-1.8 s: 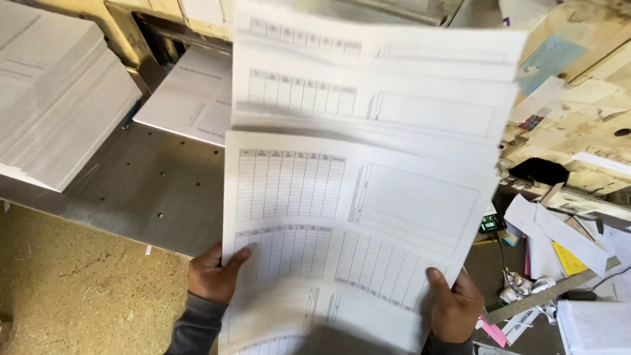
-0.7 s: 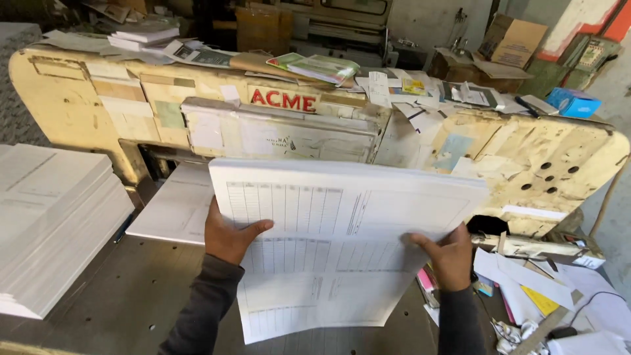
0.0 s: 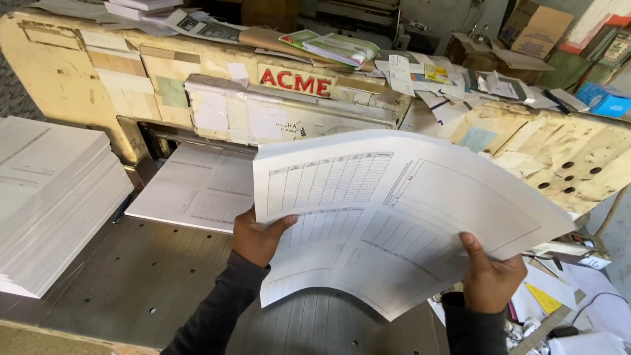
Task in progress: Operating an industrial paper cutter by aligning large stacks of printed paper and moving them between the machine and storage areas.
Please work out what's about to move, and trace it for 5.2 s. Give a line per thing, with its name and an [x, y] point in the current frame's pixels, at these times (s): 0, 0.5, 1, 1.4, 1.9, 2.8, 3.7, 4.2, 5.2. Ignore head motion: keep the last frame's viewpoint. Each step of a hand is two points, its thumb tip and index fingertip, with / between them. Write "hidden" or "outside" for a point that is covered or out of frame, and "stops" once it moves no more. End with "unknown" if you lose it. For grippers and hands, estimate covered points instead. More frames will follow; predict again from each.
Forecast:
stack of printed form sheets: [370, 222] [378, 220] [387, 225] [366, 216] [317, 298] [309, 307] [313, 301] [313, 329] [348, 261]
left hand: [295, 219]/[287, 204] [302, 214]/[286, 194] [313, 220]/[301, 206] [299, 237]/[288, 223] outside/[285, 348] outside outside [232, 299]/[198, 317] [235, 269]/[216, 260]
right hand: [463, 233]/[482, 227] [472, 236]/[498, 226] [468, 243]/[493, 234] [442, 219]/[476, 204] [286, 258]/[285, 239] [442, 331]/[415, 343] [425, 326]/[432, 335] [379, 261]/[391, 266] [442, 244]/[459, 233]

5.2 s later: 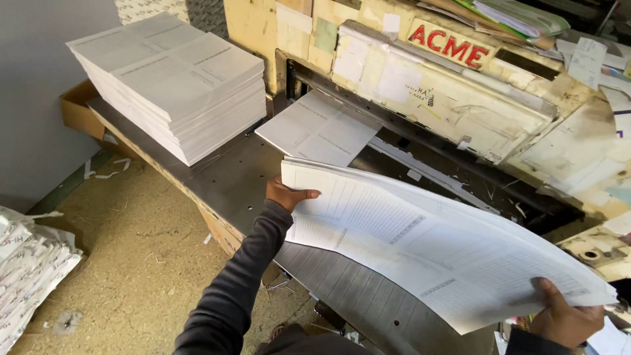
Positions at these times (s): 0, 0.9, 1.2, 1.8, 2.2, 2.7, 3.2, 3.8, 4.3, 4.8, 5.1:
stack of printed form sheets: [419, 237] [414, 238] [407, 238] [403, 236] [369, 245] [358, 245] [360, 243] [358, 235] [358, 237] [350, 238] [343, 244]
left hand: [319, 193]/[308, 180] [318, 178]/[309, 168] [308, 185]/[299, 171] [306, 201]/[293, 181] [302, 203]/[283, 198] [300, 211]/[279, 209] [302, 211]/[287, 198] [293, 213]/[284, 198] [297, 209]/[286, 196] [284, 210]/[283, 194] [277, 226]/[274, 225]
right hand: [538, 276]/[569, 275] [550, 284]/[547, 285] [517, 292]/[542, 323] [495, 287]/[525, 287] [452, 232]/[477, 240] [418, 230]/[433, 242] [434, 227]/[451, 234] [355, 207]/[371, 193] [305, 245]/[323, 220] [471, 340]/[494, 345] [327, 312]/[322, 309]

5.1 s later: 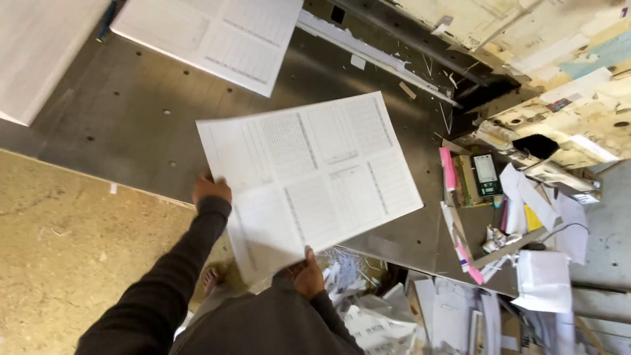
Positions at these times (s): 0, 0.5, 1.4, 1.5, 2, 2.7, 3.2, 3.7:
stack of printed form sheets: [306, 177] [316, 206] [241, 69] [231, 53] [220, 9] [218, 9] [217, 14] [211, 8]
left hand: [220, 180]/[215, 178] [229, 228]/[232, 228] [181, 136]/[179, 127] [178, 107]/[173, 106] [232, 63]/[221, 71] [216, 77]/[207, 75] [231, 80]/[220, 81] [225, 80]/[199, 69]
right hand: [311, 250]/[303, 247] [323, 281]/[327, 278] [282, 121]/[290, 113] [267, 95]/[279, 92] [248, 4]/[274, 34] [258, 91]/[279, 81] [257, 91]/[281, 80] [248, 83]/[276, 73]

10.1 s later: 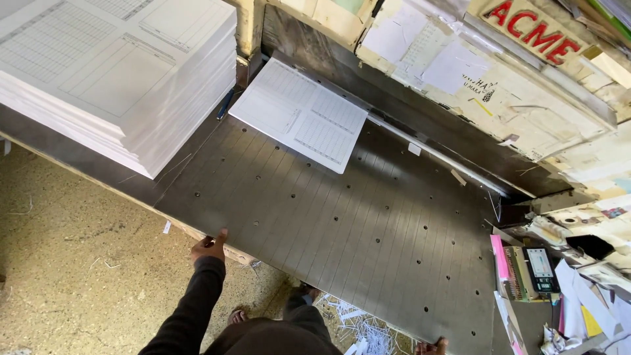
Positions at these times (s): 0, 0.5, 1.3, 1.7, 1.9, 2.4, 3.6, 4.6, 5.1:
stack of printed form sheets: [299, 113] [299, 113] [299, 111] [303, 122] [315, 157] [345, 243] [380, 197] [363, 203] [185, 258]
left hand: [228, 233]/[214, 239] [225, 232]/[184, 243] [240, 212]/[219, 198] [241, 215]/[222, 202] [240, 222]/[218, 211] [268, 255]/[271, 268] [316, 202]/[297, 188] [319, 207]/[303, 196] [130, 325]/[115, 330]

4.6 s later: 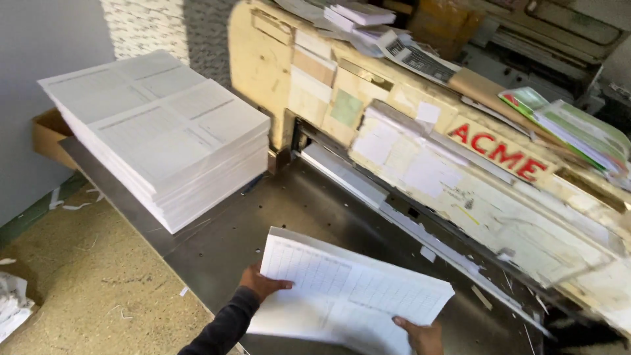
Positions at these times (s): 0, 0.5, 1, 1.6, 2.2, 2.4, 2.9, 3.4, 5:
stack of printed form sheets: [347, 296] [161, 313] outside outside outside outside outside outside outside
left hand: [293, 286]/[285, 273] outside outside outside outside outside outside outside outside

